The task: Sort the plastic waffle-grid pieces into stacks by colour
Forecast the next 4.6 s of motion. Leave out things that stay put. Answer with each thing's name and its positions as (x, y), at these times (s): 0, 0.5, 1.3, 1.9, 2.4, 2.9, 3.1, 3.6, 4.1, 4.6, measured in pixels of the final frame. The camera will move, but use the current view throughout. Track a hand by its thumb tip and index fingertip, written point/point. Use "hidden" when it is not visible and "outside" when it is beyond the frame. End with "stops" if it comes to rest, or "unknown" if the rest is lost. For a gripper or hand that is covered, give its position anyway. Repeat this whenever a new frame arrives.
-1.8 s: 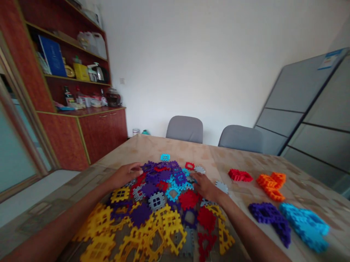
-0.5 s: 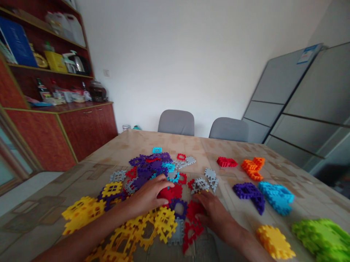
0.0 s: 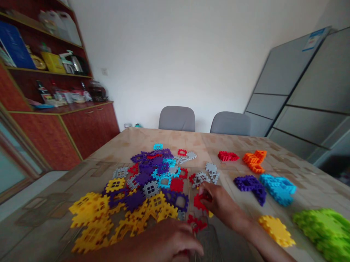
red solid square piece: (200, 202) outside outside outside outside outside outside outside outside hidden
red solid square piece: (177, 185) (177, 185) (177, 185) (177, 185) (177, 185) (177, 185) (176, 185) (177, 184) (185, 247) outside
left hand: outside (155, 212)/(163, 208) (138, 187)/(146, 179) (138, 184)/(143, 179) (134, 186)/(142, 176) outside/(173, 226) outside/(192, 255) outside/(192, 245) (157, 207)/(161, 198) (136, 178)/(137, 173)
right hand: (205, 201)/(202, 201) (170, 260)/(174, 261) outside/(173, 259) (180, 257)/(178, 251) (191, 203)/(186, 206) (180, 192)/(178, 183) (181, 191)/(179, 183) (184, 190)/(180, 182) outside/(183, 239) outside/(177, 247)

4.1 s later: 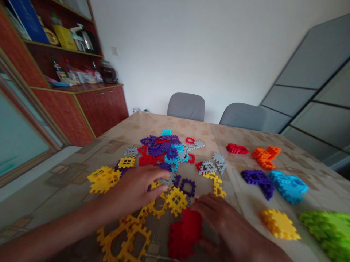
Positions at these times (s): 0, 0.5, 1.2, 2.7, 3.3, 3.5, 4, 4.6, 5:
red solid square piece: (191, 223) (183, 239) stops
red four-pane window piece: hidden hidden (150, 163) (150, 163) (148, 167) (148, 166) (145, 166) (177, 193) (207, 226)
red triangle piece: (199, 207) (199, 207) (199, 207) (198, 201) (198, 202) (202, 193) stops
left hand: (166, 185)/(170, 178) (146, 158)/(147, 154) (146, 161)/(150, 159) (144, 166)/(150, 159) (146, 170)/(157, 164) (148, 170)/(158, 165) (148, 159)/(151, 156) (176, 186)/(180, 179) (204, 216)/(213, 211)
right hand: (202, 240)/(189, 216) (192, 239)/(182, 222) (200, 164)/(195, 160) (208, 200)/(191, 198) (201, 224)/(189, 207) (201, 245)/(188, 214) (204, 225)/(194, 210) (211, 193)/(207, 194) (218, 185)/(213, 184)

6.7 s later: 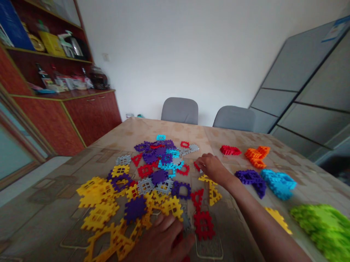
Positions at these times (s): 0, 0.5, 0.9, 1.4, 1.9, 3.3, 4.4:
red square frame piece: (183, 169) (186, 172) (203, 195) (207, 223) (211, 230) (224, 228) (224, 228)
red arch frame piece: (197, 166) (197, 166) (197, 166) (197, 166) (197, 166) (197, 166) (198, 175)
left hand: (188, 253)/(188, 240) (174, 249)/(185, 223) (164, 256)/(188, 226) (154, 247)/(175, 213) (156, 256)/(177, 218) outside/(192, 223) (181, 253)/(188, 227)
right hand: (200, 165)/(199, 169) (188, 177)/(188, 169) (209, 204)/(201, 189) (219, 229)/(200, 214) (213, 255)/(198, 205) (215, 180)/(207, 174) (197, 175)/(191, 172)

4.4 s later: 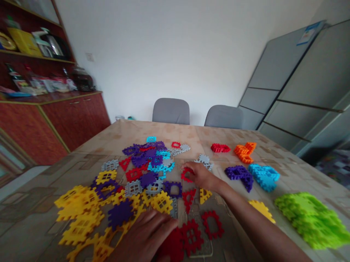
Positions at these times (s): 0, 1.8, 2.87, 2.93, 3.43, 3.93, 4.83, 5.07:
red solid square piece: (173, 245) (173, 245) (173, 245) (173, 245) (173, 245) (173, 245) (168, 235) (175, 244)
red arch frame piece: (188, 175) (212, 222) stops
red four-pane window piece: (134, 174) (134, 174) (139, 177) (149, 184) (191, 231) (191, 232) (191, 235) (193, 236)
left hand: (169, 256)/(176, 228) (126, 168)/(127, 164) (131, 185)/(142, 165) (139, 191)/(151, 170) (167, 261)/(181, 213) outside/(178, 220) (159, 243)/(174, 204) outside/(183, 214)
right hand: (188, 175)/(181, 172) (219, 236)/(201, 215) (199, 220)/(191, 210) (196, 218)/(187, 205) (194, 221)/(183, 222) unknown

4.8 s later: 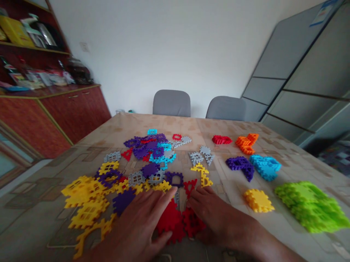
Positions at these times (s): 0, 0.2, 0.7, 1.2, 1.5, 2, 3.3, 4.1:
red solid square piece: (170, 221) (177, 228) (173, 224) stops
red square frame piece: (177, 137) (177, 137) (177, 137) (177, 137) (176, 136) (174, 134) (214, 203) (215, 208)
left hand: (162, 228)/(175, 193) (170, 244)/(185, 202) (159, 206)/(172, 190) (130, 159)/(133, 154) (130, 162)/(137, 152) (140, 160)/(148, 153) (142, 163)/(152, 155) (141, 162)/(152, 156)
right hand: (194, 241)/(184, 210) (194, 244)/(181, 207) (202, 199)/(195, 195) (182, 152)/(177, 149) (175, 139)/(175, 135) (172, 138)/(173, 134) (221, 216)/(202, 194) (224, 227)/(203, 205)

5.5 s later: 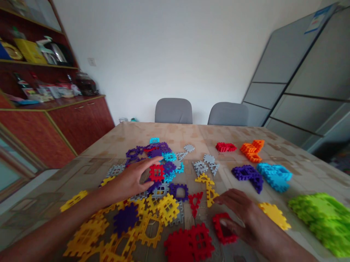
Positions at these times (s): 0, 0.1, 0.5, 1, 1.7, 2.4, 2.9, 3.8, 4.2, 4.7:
red square frame piece: (224, 228) (224, 228) (224, 228) hidden hidden hidden hidden (227, 229) (233, 222) (244, 148)
red four-pane window piece: (157, 173) (162, 176) (188, 217) (194, 242) (198, 236) (198, 242) (198, 242) (204, 244) (203, 241) (206, 161)
left hand: (152, 178)/(161, 159) (156, 183)/(165, 162) (180, 226)/(186, 183) (188, 246)/(201, 199) (161, 214)/(169, 201) outside/(190, 220) outside/(191, 224) (200, 257)/(201, 224) (195, 250)/(201, 224) (202, 168)/(207, 157)
right hand: (220, 221)/(211, 208) (217, 217)/(210, 210) (207, 220)/(193, 204) outside/(177, 214) (196, 252)/(197, 223) (198, 261)/(187, 221) outside/(187, 223) (231, 243)/(217, 220) (239, 239)/(223, 215) (247, 157)/(239, 148)

